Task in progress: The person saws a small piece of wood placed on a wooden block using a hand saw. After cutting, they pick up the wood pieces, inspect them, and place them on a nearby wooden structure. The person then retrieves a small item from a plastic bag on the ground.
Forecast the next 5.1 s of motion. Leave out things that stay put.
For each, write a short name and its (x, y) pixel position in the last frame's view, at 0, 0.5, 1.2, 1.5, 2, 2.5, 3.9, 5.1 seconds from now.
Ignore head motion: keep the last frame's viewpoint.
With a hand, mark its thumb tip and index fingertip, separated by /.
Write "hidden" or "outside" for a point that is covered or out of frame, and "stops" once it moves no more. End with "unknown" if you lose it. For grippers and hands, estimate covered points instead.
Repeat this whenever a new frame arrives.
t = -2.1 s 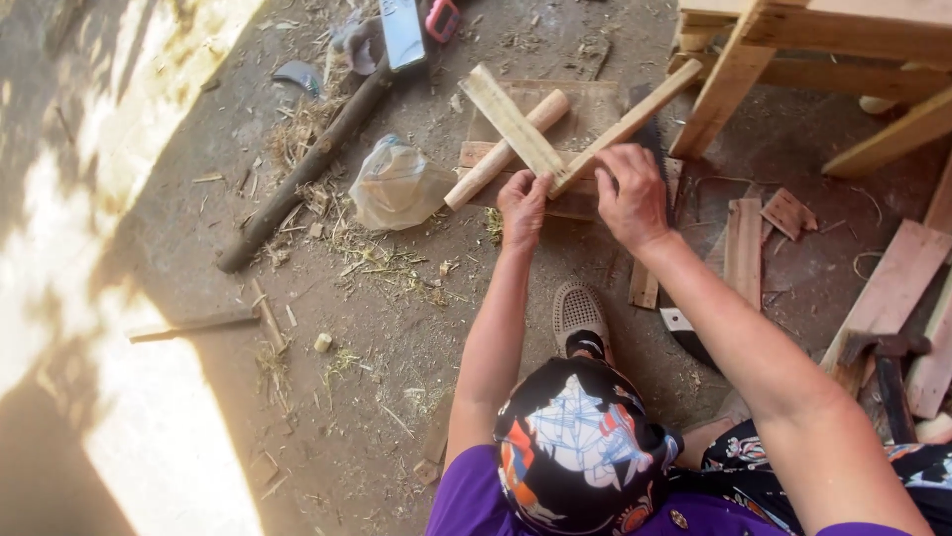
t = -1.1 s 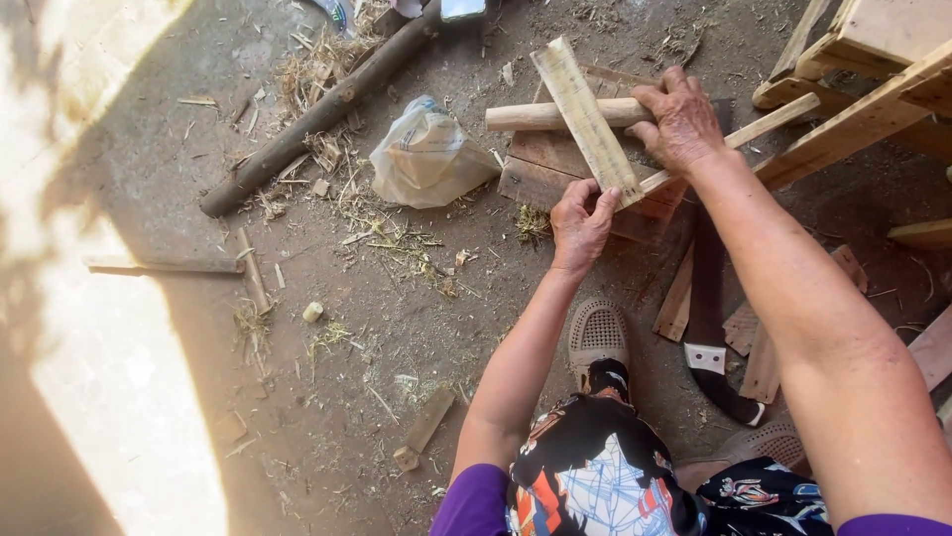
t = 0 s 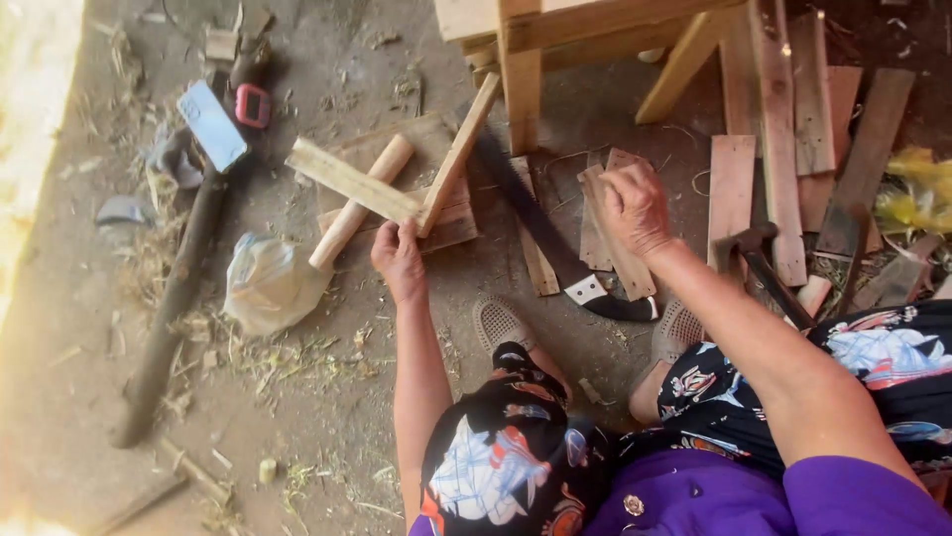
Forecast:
L-shaped pair of wooden slats: (384, 199) (437, 177) (441, 183) (445, 182) stops
translucent plastic bag: (274, 283) (274, 283) (274, 283) (274, 283) (301, 241) (258, 265) (359, 277) (352, 278)
left hand: (412, 219)/(411, 217) (460, 199)/(460, 199) (446, 208)/(437, 199) (333, 246)/(270, 249) (310, 251)/(268, 265) (319, 278)/(298, 279) (380, 272)/(379, 274) (370, 264)/(367, 271)
right hand: (608, 190)/(602, 180) (476, 206)/(471, 182) (470, 205)/(474, 188) stops

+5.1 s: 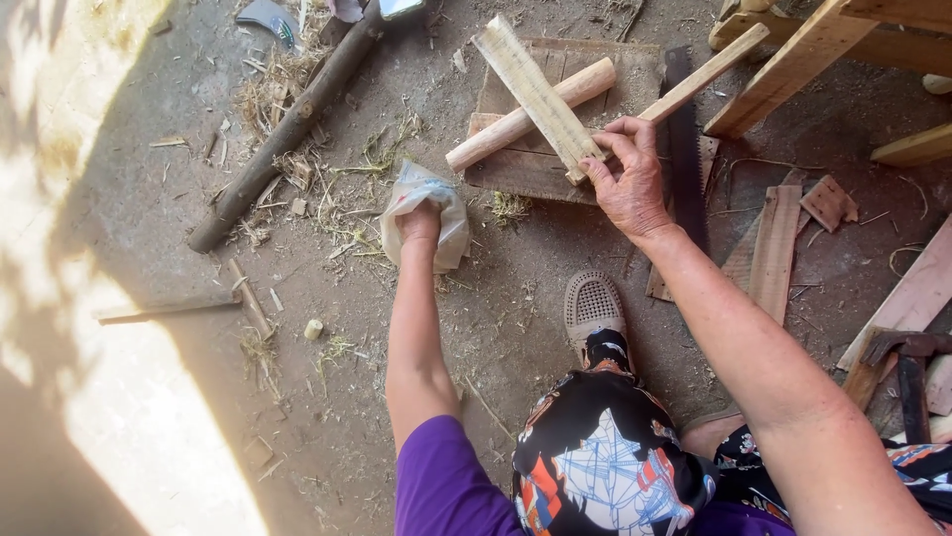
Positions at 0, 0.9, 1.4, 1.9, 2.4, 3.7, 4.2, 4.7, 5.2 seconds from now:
translucent plastic bag: (425, 216) (430, 236) (427, 243) (424, 243) (424, 239) (388, 272) (454, 284) stops
left hand: (433, 193)/(427, 198) (433, 215)/(431, 220) (411, 236)/(409, 225) (412, 210)/(410, 218) (418, 204)/(417, 209) (389, 264)/(390, 259) (391, 245)/(382, 235) (578, 226)/(582, 220) (561, 236)/(568, 226)

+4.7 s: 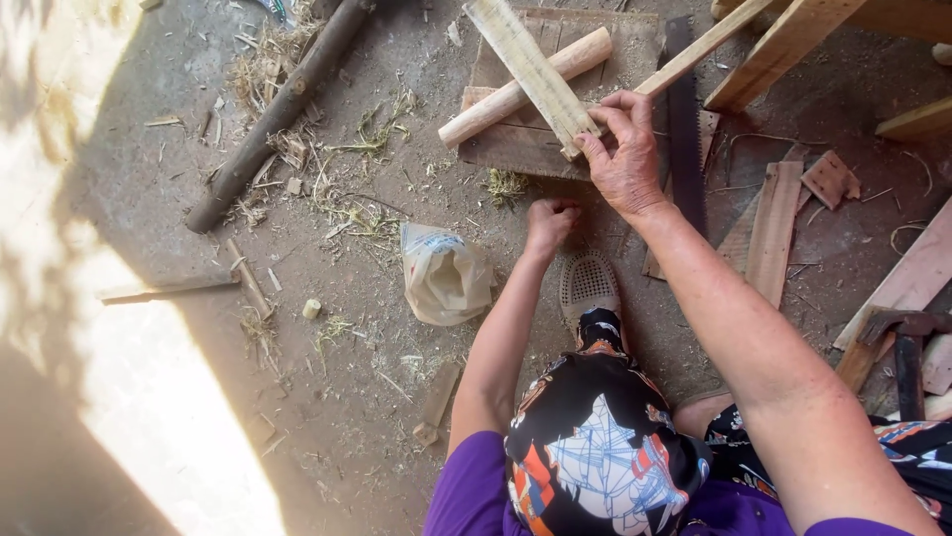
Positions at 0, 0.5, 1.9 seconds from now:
left hand: (572, 213)/(577, 208) (554, 224)/(562, 213) (560, 206)/(561, 193)

